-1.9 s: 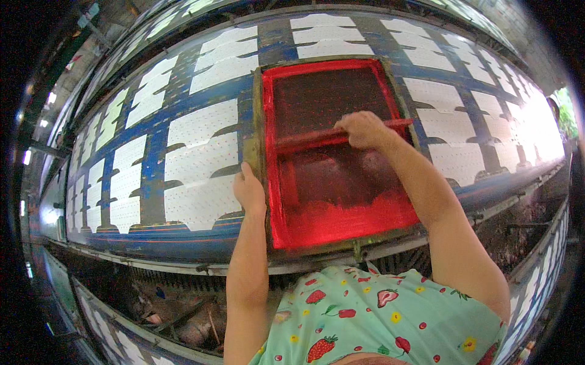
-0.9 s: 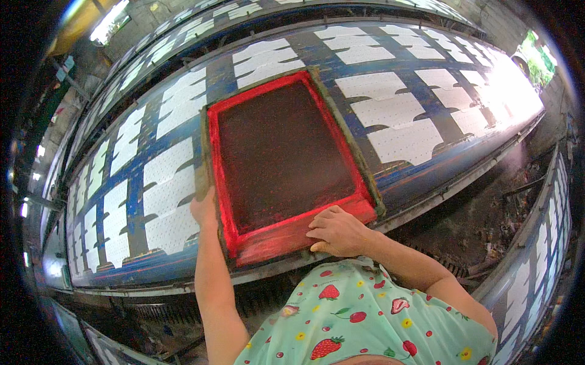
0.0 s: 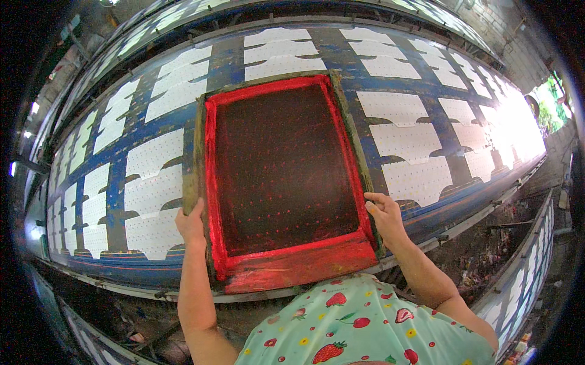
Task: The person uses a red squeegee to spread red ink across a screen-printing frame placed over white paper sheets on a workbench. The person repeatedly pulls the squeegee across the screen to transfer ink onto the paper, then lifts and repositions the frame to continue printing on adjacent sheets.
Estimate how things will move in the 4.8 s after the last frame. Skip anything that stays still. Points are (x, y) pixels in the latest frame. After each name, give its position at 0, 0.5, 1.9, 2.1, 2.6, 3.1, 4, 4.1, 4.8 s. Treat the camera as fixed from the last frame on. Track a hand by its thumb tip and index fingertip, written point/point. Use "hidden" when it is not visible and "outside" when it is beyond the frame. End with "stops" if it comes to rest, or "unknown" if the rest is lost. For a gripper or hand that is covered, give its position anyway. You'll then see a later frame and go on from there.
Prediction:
wooden screen-printing frame with red ink: (284, 175) (311, 167) (402, 156) (406, 152) (410, 163) (406, 159) (398, 155) (399, 154) (408, 160)
red squeegee: (300, 267) (326, 254) (434, 223) (434, 217) (435, 223) (412, 148) (383, 82) (386, 89) (428, 193)
left hand: (200, 200)/(196, 200) (206, 185)/(198, 186) (351, 169)/(336, 171) (354, 168)/(337, 171) (352, 162)/(334, 158) (345, 167)/(331, 165) (336, 177)/(333, 181) (335, 176)/(332, 180) (346, 161)/(332, 164)
right hand: (366, 203)/(366, 193) (392, 189)/(391, 180) (447, 233)/(441, 223) (445, 221)/(437, 213) (441, 227)/(432, 217) (415, 150)/(407, 142) (386, 83)/(377, 77) (389, 88)/(380, 83) (433, 194)/(421, 189)

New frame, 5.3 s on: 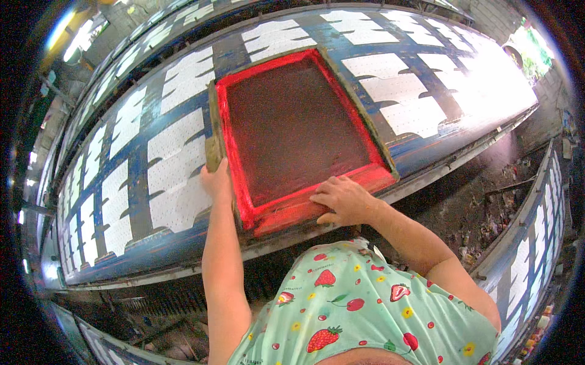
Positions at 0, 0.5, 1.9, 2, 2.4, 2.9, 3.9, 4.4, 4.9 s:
wooden screen-printing frame with red ink: (294, 137) (301, 127) (368, 96) (380, 96) (403, 97) (396, 102) (403, 104) (399, 102) (395, 98)
red squeegee: (323, 202) (323, 203) (400, 166) (413, 163) (432, 158) (441, 150) (436, 149) (396, 89) (365, 51)
left hand: (225, 159)/(214, 162) (217, 166)/(209, 170) (292, 119)/(281, 120) (312, 116)/(299, 117) (347, 112)/(336, 113) (351, 113)/(341, 118) (341, 108)/(334, 108) (344, 113)/(335, 113) (343, 118)/(337, 122)
right hand: (319, 222)/(317, 200) (376, 150)/(376, 134) (424, 111)/(421, 105) (432, 112)/(430, 107) (447, 114)/(444, 109) (454, 157)/(446, 143) (440, 149)/(429, 143) (398, 90)/(389, 85) (369, 50)/(358, 47)

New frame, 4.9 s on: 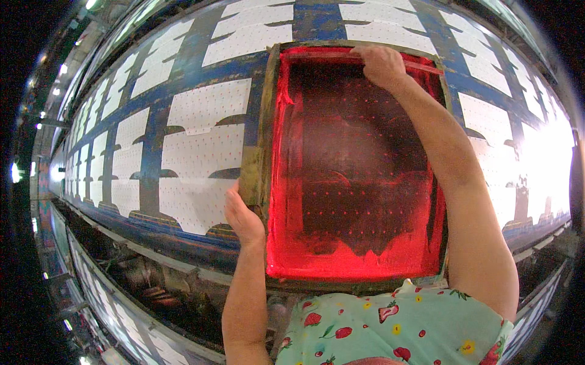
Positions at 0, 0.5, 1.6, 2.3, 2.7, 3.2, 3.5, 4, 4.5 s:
wooden screen-printing frame with red ink: (356, 162) (357, 166) (354, 156) (369, 168) (372, 170) (407, 163) (469, 170) (503, 179) (473, 168)
red squeegee: (364, 60) (367, 65) (359, 272) (356, 259) (364, 268) (386, 275) (451, 263) (486, 256) (496, 257)
left hand: (228, 189)/(243, 177) (231, 185)/(246, 175) (257, 161)/(234, 160) (252, 166)/(242, 166) (255, 173)/(247, 170) (252, 160)/(244, 150) (366, 166)/(349, 157) (444, 179)/(430, 169) (438, 177)/(425, 170)
right hand: (370, 61)/(355, 51) (370, 68)/(357, 60) (336, 290)/(343, 266) (435, 233)/(440, 215) (435, 238)/(439, 223) (464, 232)/(465, 218) (503, 221)/(503, 210) (520, 222)/(521, 214) (494, 266)/(499, 253)

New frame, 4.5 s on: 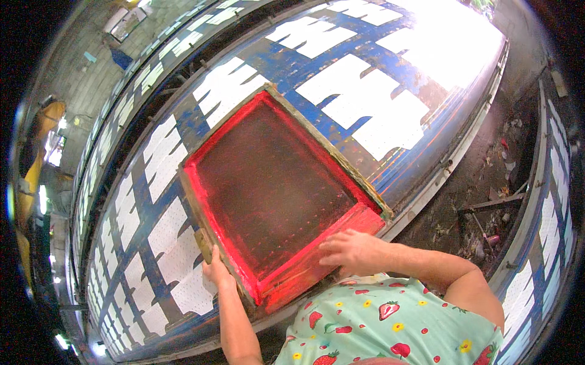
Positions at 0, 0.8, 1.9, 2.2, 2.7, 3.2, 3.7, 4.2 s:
wooden screen-printing frame with red ink: (272, 193) (269, 196) (259, 197) (263, 197) (266, 197) (271, 205) (277, 198) (279, 195)
red squeegee: (322, 261) (316, 259) (228, 135) (229, 132) (243, 156) (306, 232) (324, 261) (324, 257)
left hand: (214, 246)/(212, 246) (213, 244)/(205, 237) (212, 259)/(211, 252) (211, 261)/(211, 256) (208, 256)/(209, 250) (211, 243)/(206, 241) (219, 239)/(208, 242) (213, 245)/(210, 247)
right hand: (339, 266)/(320, 256) (333, 261)/(314, 255) (234, 130)/(224, 133) (231, 126)/(226, 126) (248, 153)/(237, 154) (311, 228)/(299, 228) (322, 280)/(316, 260) (367, 187)/(365, 170)

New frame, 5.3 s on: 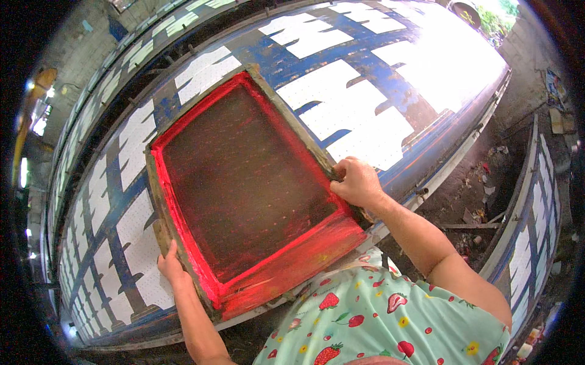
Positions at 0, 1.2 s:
wooden screen-printing frame with red ink: (249, 190) (361, 119)
red squeegee: (297, 268) (408, 186)
left hand: (172, 240)/(170, 238) (287, 169)/(276, 170)
right hand: (335, 184)/(339, 173) (427, 133)/(426, 120)

